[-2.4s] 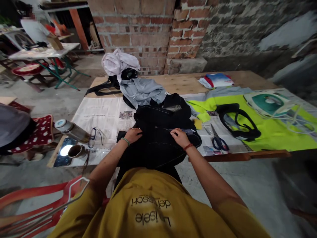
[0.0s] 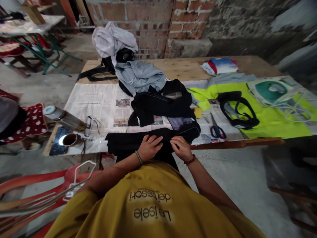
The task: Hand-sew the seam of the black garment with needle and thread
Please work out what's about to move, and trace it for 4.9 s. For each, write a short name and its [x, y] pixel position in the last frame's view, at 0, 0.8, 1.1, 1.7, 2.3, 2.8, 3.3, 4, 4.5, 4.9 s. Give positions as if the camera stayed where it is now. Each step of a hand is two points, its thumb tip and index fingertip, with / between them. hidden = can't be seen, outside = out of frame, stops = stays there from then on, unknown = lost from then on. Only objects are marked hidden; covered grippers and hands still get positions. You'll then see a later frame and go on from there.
black garment: [161, 136] [161, 136] [161, 136] [162, 137] [160, 139] [161, 141] [161, 140] [159, 143] stops
sewing needle with thread: hidden hidden hidden hidden hidden hidden [171, 136] [162, 138] stops
left hand: [159, 147]/[162, 144] [157, 137]/[158, 139] [157, 136]/[158, 138] [158, 136]/[159, 137] [156, 136]/[160, 134] [161, 137]/[161, 136] [160, 136]/[161, 135] stops
right hand: [172, 143]/[169, 143] [169, 145]/[167, 146] [168, 142]/[165, 143] [170, 140]/[167, 139] [167, 138]/[165, 139] [165, 137]/[163, 138] [172, 136]/[170, 135] [164, 140]/[161, 141] stops

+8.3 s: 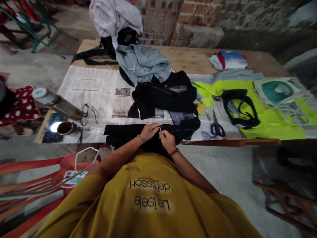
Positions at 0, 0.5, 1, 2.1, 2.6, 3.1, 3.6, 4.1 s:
sewing needle with thread: [160, 129] [162, 128] [173, 126] [161, 129] [159, 130] [162, 137] [176, 154] hidden
left hand: [158, 127]/[162, 127] [159, 128]/[163, 127] [159, 128]/[163, 127] [158, 128]/[162, 127] [163, 124]/[161, 130] [162, 126]/[160, 129] [161, 125]/[155, 128] [160, 124]/[155, 127]
right hand: [160, 132]/[159, 136] [162, 130]/[161, 134] [173, 125]/[170, 126] [160, 132]/[159, 131] [160, 133]/[157, 133] [163, 138]/[160, 139] [177, 155]/[175, 156] unknown

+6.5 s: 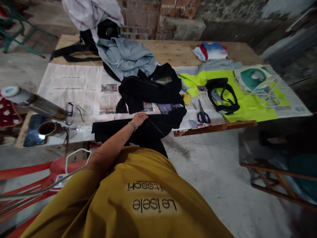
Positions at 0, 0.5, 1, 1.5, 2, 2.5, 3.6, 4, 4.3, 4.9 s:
sewing needle with thread: hidden hidden [182, 137] [156, 134] [184, 154] hidden [148, 111] [149, 112] [148, 112] [151, 112]

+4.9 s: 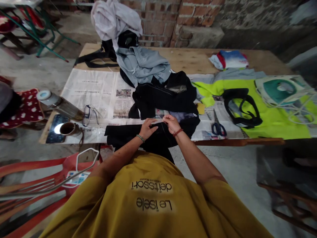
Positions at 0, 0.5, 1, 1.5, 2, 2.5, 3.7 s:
sewing needle with thread: [162, 120] [164, 122] [164, 122] [163, 123] [163, 123] [165, 121] [180, 108]
left hand: [157, 127]/[157, 121] [157, 127]/[158, 125] [158, 128]/[159, 127] [159, 128]/[160, 128] [159, 127]/[161, 128] [159, 129]/[161, 130] [159, 126]/[159, 127]
right hand: [162, 118]/[164, 118] [164, 120]/[166, 120] [165, 120]/[166, 120] [162, 122]/[165, 121] [162, 121]/[165, 120] [163, 118]/[166, 118] [182, 110]/[178, 110]

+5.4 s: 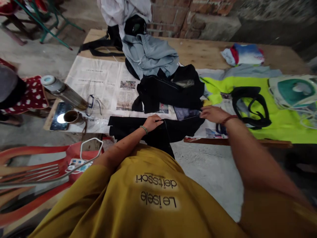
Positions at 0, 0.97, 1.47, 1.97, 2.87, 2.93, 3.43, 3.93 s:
sewing needle with thread: [200, 115] [173, 109] [216, 105] [196, 107] [163, 111] [163, 110] [160, 106] [161, 114]
right hand: [199, 115]/[203, 117] [173, 110]/[173, 110] [215, 107]/[217, 108] unknown

